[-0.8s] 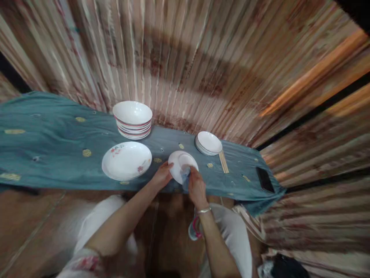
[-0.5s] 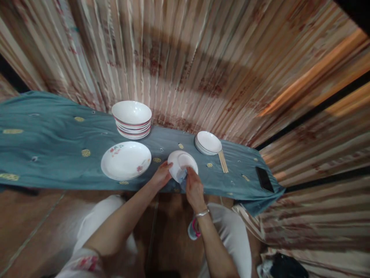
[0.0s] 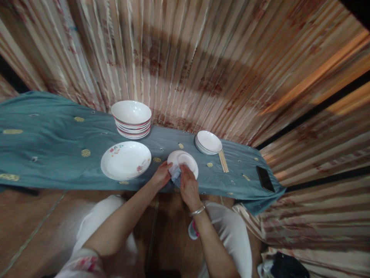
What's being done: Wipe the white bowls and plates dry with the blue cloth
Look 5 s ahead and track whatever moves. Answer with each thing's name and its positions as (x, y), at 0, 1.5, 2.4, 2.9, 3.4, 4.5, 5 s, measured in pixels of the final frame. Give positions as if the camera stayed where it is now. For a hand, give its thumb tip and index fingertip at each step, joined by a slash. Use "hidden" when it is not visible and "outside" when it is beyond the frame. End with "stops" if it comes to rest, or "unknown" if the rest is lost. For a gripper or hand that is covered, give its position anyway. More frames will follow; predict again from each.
small white plate: (183, 166) (183, 166) (186, 155) (183, 155) (182, 164) stops
blue cloth: (176, 174) (179, 176) (188, 176) hidden hidden (185, 153) (172, 153)
left hand: (176, 163)/(174, 161) (176, 163)/(174, 162) (184, 160)/(184, 157) (183, 172)/(188, 167) (179, 181)/(185, 181) (168, 163)/(171, 160) (159, 157)/(170, 161)
right hand: (183, 175)/(179, 165) (186, 173)/(183, 164) (197, 168)/(193, 164) unknown

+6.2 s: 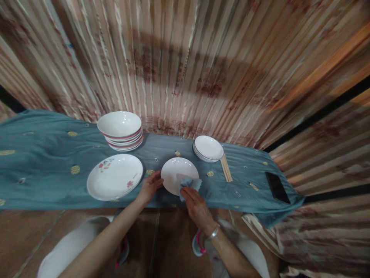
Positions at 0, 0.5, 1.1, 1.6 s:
small white plate: (180, 176) (182, 175) (193, 163) (210, 149)
blue cloth: (190, 186) (200, 171) (198, 194) (203, 176)
left hand: (166, 179)/(164, 173) (169, 178)/(164, 172) (178, 170)/(171, 165) (195, 155)/(188, 152)
right hand: (188, 199)/(177, 190) (202, 181)/(196, 172) (200, 181)/(194, 182) (214, 161)/(207, 165)

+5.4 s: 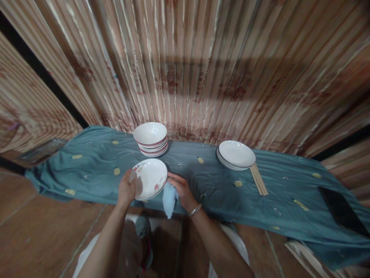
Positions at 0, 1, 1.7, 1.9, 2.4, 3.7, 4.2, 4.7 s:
blue cloth: (169, 199) (163, 198) (212, 205) (218, 207) (214, 186) (215, 172) (212, 170) (220, 157)
white floral plate: (148, 178) (149, 178) (196, 179) (202, 181) (201, 183) (199, 181) stops
left hand: (136, 177)/(135, 170) (137, 174)/(133, 168) (175, 179)/(179, 177) (187, 184)/(189, 184) (189, 187)/(190, 182) (189, 182)/(189, 180) stops
right hand: (168, 179)/(165, 174) (163, 179)/(164, 187) (215, 183)/(210, 185) (222, 185)/(216, 189) (210, 186)/(208, 174) (225, 168)/(221, 164) (223, 167)/(217, 157) (230, 151)/(226, 146)

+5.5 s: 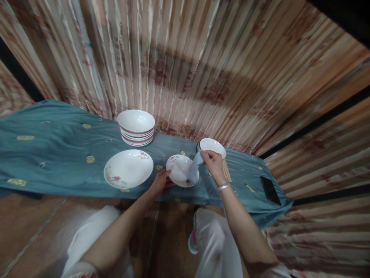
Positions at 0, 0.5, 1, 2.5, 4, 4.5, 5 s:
blue cloth: (195, 165) (186, 170) hidden (181, 156) (182, 181) (173, 174) (169, 160)
right hand: (202, 150)/(200, 155) (196, 168)/(194, 171) unknown

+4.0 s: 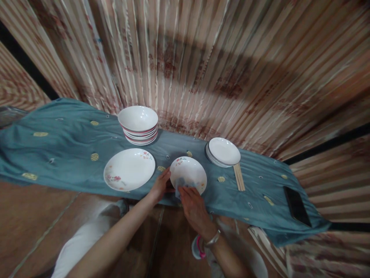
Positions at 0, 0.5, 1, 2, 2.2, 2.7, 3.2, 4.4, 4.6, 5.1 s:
blue cloth: (184, 186) (176, 177) (172, 161) (187, 163) (191, 164) (195, 168) (198, 172) (198, 187) (192, 189) (184, 183)
right hand: (183, 196)/(175, 188) (172, 185)/(166, 176) (172, 170)/(166, 165) (190, 160)/(187, 158) (193, 162)/(190, 160) (197, 167)/(195, 166) (201, 172)/(198, 171) (194, 191)/(190, 187) (190, 191)/(185, 189) (182, 187)/(175, 183)

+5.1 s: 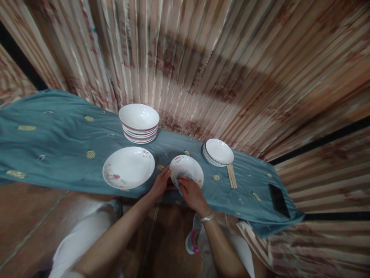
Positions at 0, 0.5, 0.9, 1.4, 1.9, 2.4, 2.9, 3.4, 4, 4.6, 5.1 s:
blue cloth: (183, 181) (176, 170) (179, 165) (189, 163) (196, 170) (193, 177) (183, 177) (178, 167) (185, 162) (195, 168) (195, 176)
right hand: (181, 185)/(174, 181) (176, 177)/(170, 175) (179, 170)/(173, 166) (187, 169)/(182, 165) (193, 177)/(189, 171) (191, 184)/(186, 178) (182, 182)/(177, 176) (178, 172)/(172, 168) (185, 167)/(181, 162) (194, 174)/(188, 170) (192, 183)/(188, 178)

